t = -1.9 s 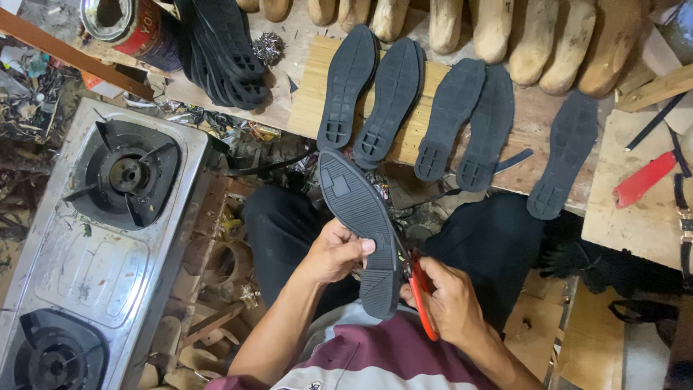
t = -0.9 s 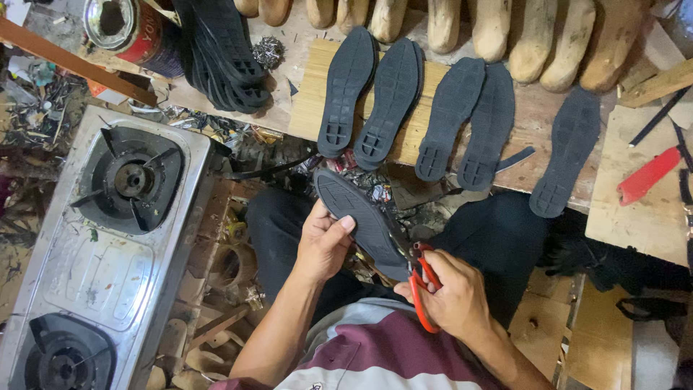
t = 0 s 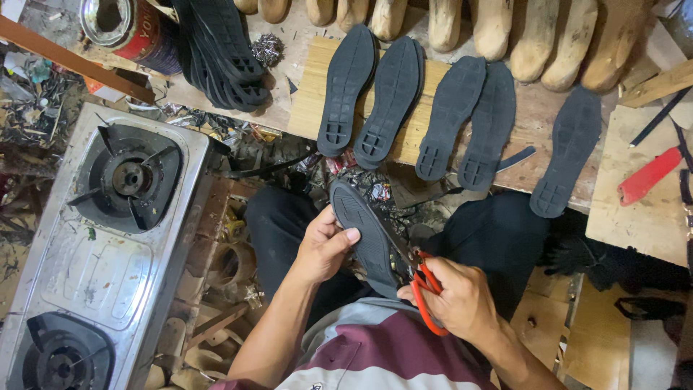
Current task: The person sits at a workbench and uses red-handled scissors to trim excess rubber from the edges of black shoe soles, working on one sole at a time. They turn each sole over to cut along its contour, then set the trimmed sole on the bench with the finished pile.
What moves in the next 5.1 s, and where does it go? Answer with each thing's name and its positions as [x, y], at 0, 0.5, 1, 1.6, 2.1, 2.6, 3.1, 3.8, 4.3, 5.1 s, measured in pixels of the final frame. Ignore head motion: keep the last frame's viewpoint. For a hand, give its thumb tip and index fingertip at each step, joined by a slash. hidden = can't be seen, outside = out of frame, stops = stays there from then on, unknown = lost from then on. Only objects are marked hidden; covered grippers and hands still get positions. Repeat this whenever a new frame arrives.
red-handled scissors: [417, 271] [419, 269] [422, 263] [438, 272] [439, 272] [449, 288] [447, 287] [508, 227] [428, 266] [429, 280]
black rubber shoe sole: [366, 235] [370, 240] [368, 238] [358, 238] [356, 245] [352, 252] [355, 259] [433, 234] [324, 185] [333, 197]
left hand: [355, 234]/[360, 206] [358, 237]/[367, 216] [358, 238]/[367, 216] [345, 239]/[357, 215] [348, 245]/[363, 224] [347, 259]/[372, 212] [353, 269]/[382, 214] [363, 261]/[401, 250] [332, 209]/[316, 171] [329, 225]/[325, 191]
right hand: [398, 290]/[421, 272] [405, 290]/[428, 273] [410, 282]/[424, 256] [426, 302]/[447, 277] [428, 305]/[444, 270] [441, 319]/[459, 290] [444, 316]/[459, 293] [458, 265]/[445, 249] [416, 291]/[425, 262] [416, 308]/[436, 288]

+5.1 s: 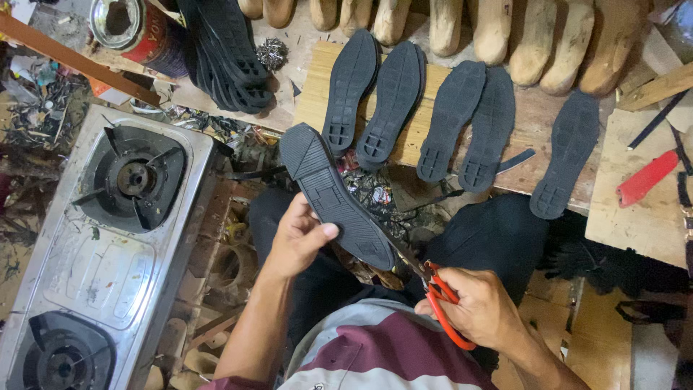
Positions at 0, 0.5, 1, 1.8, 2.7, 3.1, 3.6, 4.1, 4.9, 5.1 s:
red-handled scissors: [430, 281] [423, 277] [424, 281] [425, 285] [423, 259] [424, 257] [439, 271] [453, 279] [409, 246] [414, 251]
black rubber shoe sole: [335, 198] [344, 214] [361, 226] [378, 244] [365, 226] [371, 241] [370, 238] [363, 239] [345, 235] [363, 243]
left hand: [331, 225]/[327, 192] [339, 221]/[332, 179] [355, 224]/[352, 186] [372, 234]/[375, 198] [346, 205]/[361, 184] [363, 234]/[378, 211] [366, 242]/[377, 219] [354, 246]/[362, 218] [334, 171]/[356, 147] [320, 173]/[352, 152]
right hand: [417, 308]/[437, 288] [409, 301]/[428, 284] [411, 298]/[429, 289] [412, 282]/[410, 279] [406, 280]/[422, 261] [405, 289]/[426, 245] [420, 299]/[443, 267] [444, 308]/[465, 281] [384, 283]/[392, 256] [386, 284]/[394, 261]

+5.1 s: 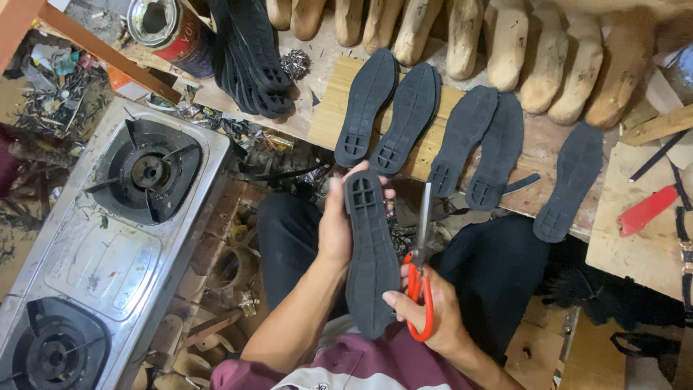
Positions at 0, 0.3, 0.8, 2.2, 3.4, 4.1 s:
red-handled scissors: [418, 266] [421, 268] [430, 265] [464, 277] [487, 284] [487, 283]
black rubber shoe sole: [371, 255] [365, 241] [372, 256] [366, 107] stops
black rubber shoe sole: [462, 139] [462, 139] [462, 139] [462, 139] [508, 170] [581, 189]
left hand: [334, 183]/[366, 166] [351, 202]/[366, 195] [370, 221]/[383, 222] [369, 170]/[358, 148] [496, 205]/[497, 177] [495, 214]/[507, 184]
right hand: [389, 297]/[398, 275] [405, 286]/[420, 272] [415, 286]/[442, 269] [447, 291]/[459, 290] [467, 288]/[485, 278] [467, 284]/[484, 274]

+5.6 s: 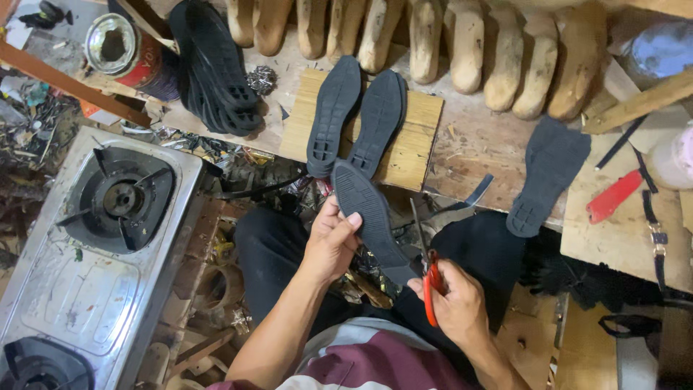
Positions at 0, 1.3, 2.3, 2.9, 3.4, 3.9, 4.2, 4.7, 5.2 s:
red-handled scissors: [429, 269] [415, 270] [416, 270] [419, 270] [416, 272] [418, 272] [424, 276] [425, 273] [437, 289]
black rubber shoe sole: [371, 220] [376, 233] [367, 233] [366, 240] [368, 239] [368, 240] [365, 243] [361, 246] [350, 247]
left hand: [357, 217]/[356, 195] [364, 231]/[364, 205] [356, 228]/[357, 207] [355, 240]/[359, 214] [354, 242]/[363, 223] [357, 242]/[365, 224] [354, 243]/[363, 228] [350, 247]/[360, 234] [338, 247]/[349, 230]
right hand: [410, 283]/[429, 274] [393, 285]/[418, 266] [397, 289]/[421, 269] [401, 289]/[423, 274] [399, 292]/[418, 272] [403, 290]/[420, 276] [409, 297]/[427, 279] [410, 295]/[425, 272] [427, 317]/[446, 291]

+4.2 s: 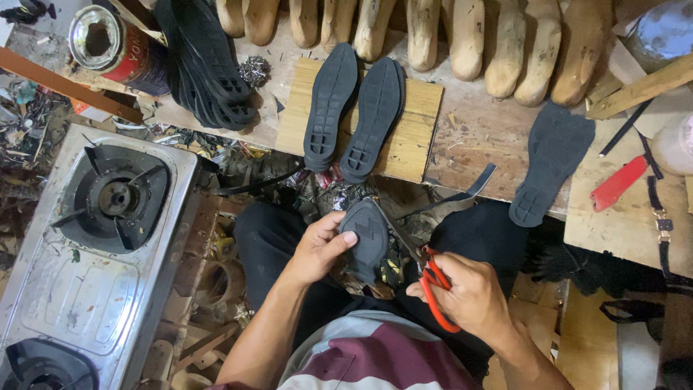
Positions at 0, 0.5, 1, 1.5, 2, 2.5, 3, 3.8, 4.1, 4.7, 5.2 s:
red-handled scissors: [426, 269] [426, 265] [439, 281] [437, 283] [436, 286] [441, 281] [434, 287] [429, 292] [433, 295] stops
black rubber shoe sole: [365, 237] [362, 240] [351, 242] [353, 252] [354, 255] [354, 255] [354, 256] [351, 261] [355, 263] [354, 261] [359, 269]
left hand: [354, 236]/[363, 220] [350, 240]/[360, 227] [338, 241]/[348, 223] [341, 255]/[359, 220] [341, 259]/[359, 225] [341, 260]/[359, 224] [343, 260]/[361, 226] [338, 264]/[356, 230] [342, 267]/[362, 230] [342, 264]/[365, 229] [349, 272]/[378, 234]
right hand: [411, 290]/[428, 271] [411, 288]/[427, 264] [429, 309]/[448, 283] [429, 315]/[444, 282] [430, 320]/[440, 283] [435, 311]/[450, 285] [429, 323]/[449, 295] [425, 329]/[442, 298] [427, 331]/[450, 302] [432, 325]/[449, 296] [436, 328]/[443, 300]

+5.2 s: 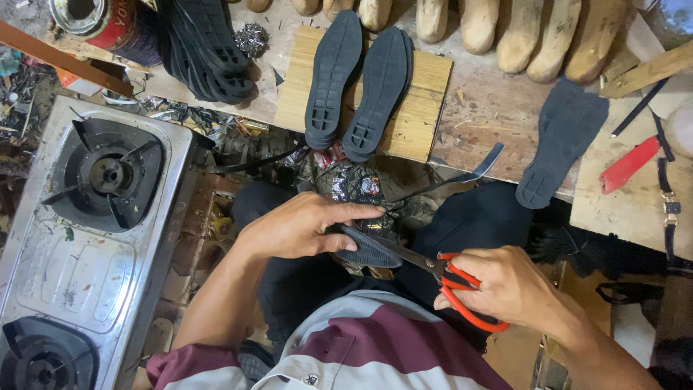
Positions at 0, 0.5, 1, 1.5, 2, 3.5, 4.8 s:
red-handled scissors: [442, 272] [444, 265] [498, 206] [433, 243] [415, 254] [415, 257] [423, 254]
black rubber shoe sole: [363, 247] [368, 247] [441, 224] [335, 176] [331, 176] [358, 204] [358, 214]
left hand: [352, 250]/[383, 211] [358, 251]/[387, 197] [391, 235]/[400, 225] [347, 196]/[332, 157] [341, 198]/[323, 161] [363, 225]/[358, 191] [347, 219]/[348, 189]
right hand: [441, 306]/[448, 278] [441, 295]/[456, 274] [455, 238]/[457, 226] [410, 268]/[418, 245] [397, 276]/[414, 255] [397, 272]/[415, 266] [405, 284]/[430, 250]

